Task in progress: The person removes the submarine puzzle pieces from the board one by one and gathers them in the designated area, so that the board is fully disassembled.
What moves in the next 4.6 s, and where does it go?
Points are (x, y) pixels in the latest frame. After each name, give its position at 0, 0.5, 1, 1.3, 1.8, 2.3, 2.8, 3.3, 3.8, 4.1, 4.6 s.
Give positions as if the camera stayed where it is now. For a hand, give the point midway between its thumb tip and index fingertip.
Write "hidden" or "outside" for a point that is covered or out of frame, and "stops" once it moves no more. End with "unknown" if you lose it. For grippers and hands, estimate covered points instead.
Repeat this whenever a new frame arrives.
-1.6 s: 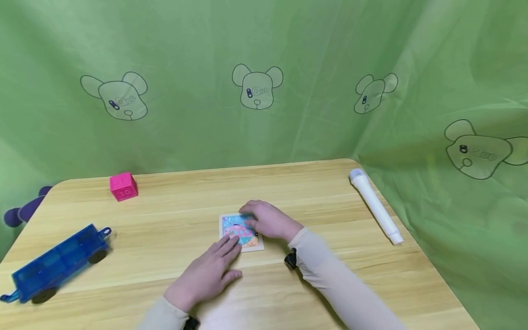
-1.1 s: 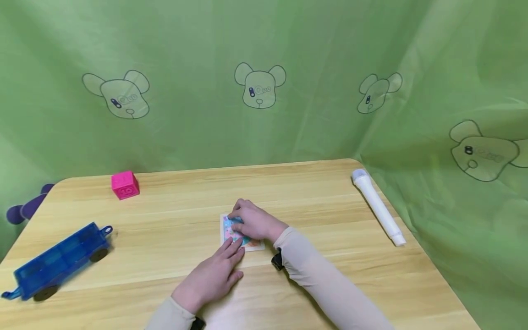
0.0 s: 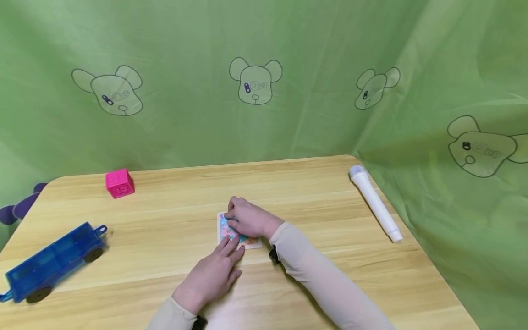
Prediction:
light blue corner puzzle piece with purple marks: (225, 220) (226, 218) (225, 220) (225, 220) (225, 218) (226, 218) (241, 210) (269, 193) (274, 191) stops
right hand: (239, 218) (240, 216) (241, 216) (240, 215) (239, 212) (239, 213) (253, 204) (282, 189) (287, 187) (288, 185) (272, 190)

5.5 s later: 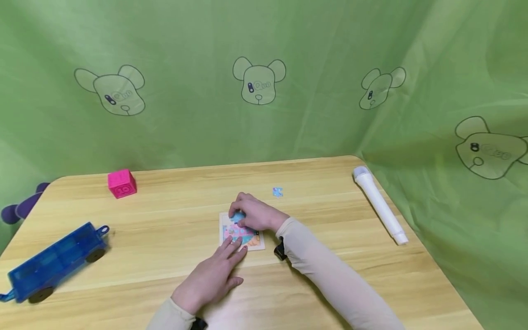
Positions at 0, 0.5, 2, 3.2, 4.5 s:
blue edge puzzle piece with dark spot: (238, 217) (238, 216) (296, 189) hidden (302, 190)
right hand: (248, 220) (248, 214) (307, 183) (294, 186) (259, 220)

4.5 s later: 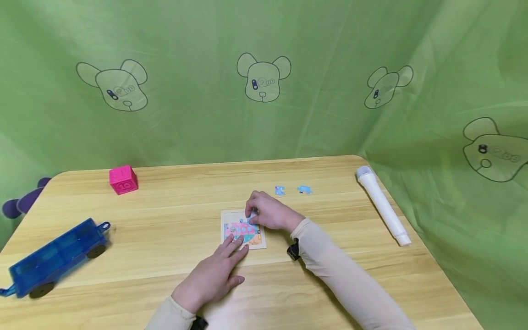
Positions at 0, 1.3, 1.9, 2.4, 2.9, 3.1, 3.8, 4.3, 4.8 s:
light blue corner puzzle piece with white patch: (252, 217) (291, 200) (323, 193) stops
right hand: (261, 219) (301, 192) (335, 187) (336, 188) (334, 183) (323, 182) (260, 218) (247, 224) (246, 223)

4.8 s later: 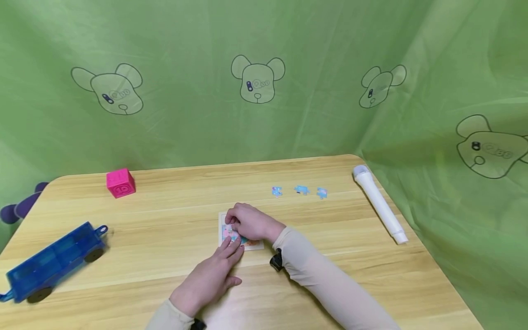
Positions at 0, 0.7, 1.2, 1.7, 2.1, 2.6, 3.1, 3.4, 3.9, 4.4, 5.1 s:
pink and lilac edge puzzle piece: (228, 229) (228, 229) (228, 227) (250, 211) (273, 209) (278, 209) stops
right hand: (243, 224) (243, 222) (244, 221) (264, 205) (288, 204) (294, 204) (291, 198) (279, 205) (261, 218) (254, 224) (252, 223)

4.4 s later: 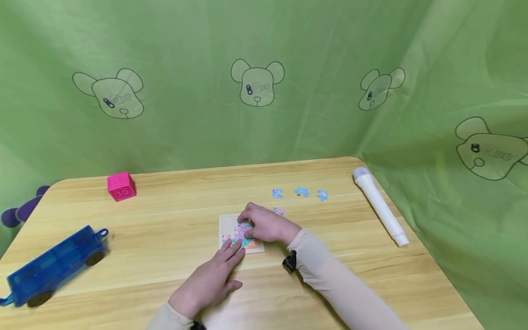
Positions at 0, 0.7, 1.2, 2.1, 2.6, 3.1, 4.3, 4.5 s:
pink cross-shaped puzzle piece: (241, 230) (241, 229) (241, 228) (276, 212) (301, 214) stops
right hand: (254, 227) (253, 226) (252, 221) (289, 203) (315, 205) (318, 204) (271, 222) (265, 225)

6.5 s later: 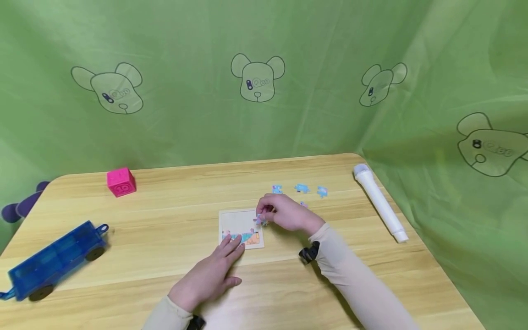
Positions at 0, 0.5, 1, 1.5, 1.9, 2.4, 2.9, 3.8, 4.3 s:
blue and pink edge puzzle piece: (261, 220) (285, 211) (310, 206) (321, 209) stops
right hand: (272, 215) (297, 207) (320, 201) (333, 203) (334, 202) (305, 203) (262, 225) (248, 234) (249, 235)

